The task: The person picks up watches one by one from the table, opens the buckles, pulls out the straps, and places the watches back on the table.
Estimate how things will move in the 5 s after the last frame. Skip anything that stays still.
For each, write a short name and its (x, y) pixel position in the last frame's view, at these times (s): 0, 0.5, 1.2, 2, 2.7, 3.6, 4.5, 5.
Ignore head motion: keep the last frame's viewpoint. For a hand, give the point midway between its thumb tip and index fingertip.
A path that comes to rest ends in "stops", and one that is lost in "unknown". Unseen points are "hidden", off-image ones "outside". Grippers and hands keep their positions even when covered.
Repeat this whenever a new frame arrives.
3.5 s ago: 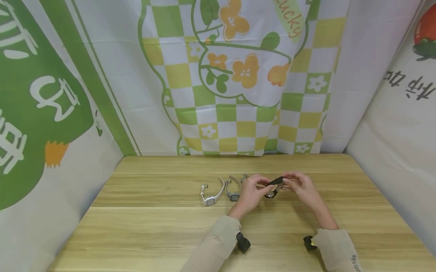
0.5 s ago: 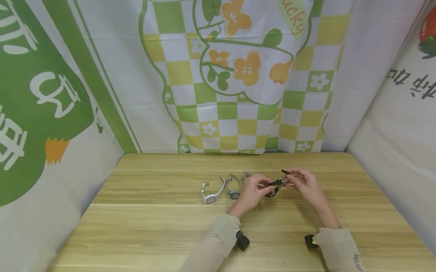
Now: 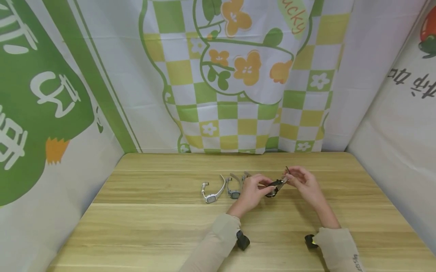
left hand: (267, 184) (268, 184) (273, 182) (275, 182) (275, 182) (275, 182) (279, 178) (279, 178)

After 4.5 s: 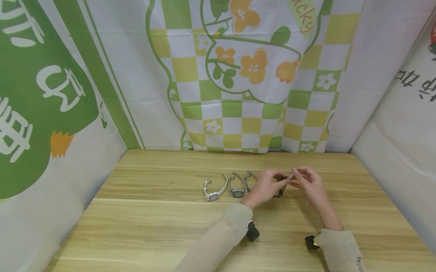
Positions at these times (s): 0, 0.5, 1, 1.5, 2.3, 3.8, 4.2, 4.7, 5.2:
left hand: (282, 178) (282, 178) (282, 178) (279, 175) (275, 169) (277, 171) (275, 169) (272, 168) (272, 169)

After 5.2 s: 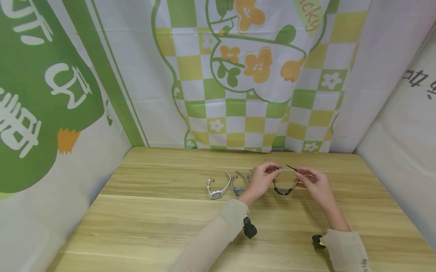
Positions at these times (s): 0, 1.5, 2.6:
right hand: (288, 172) (282, 176) (280, 177)

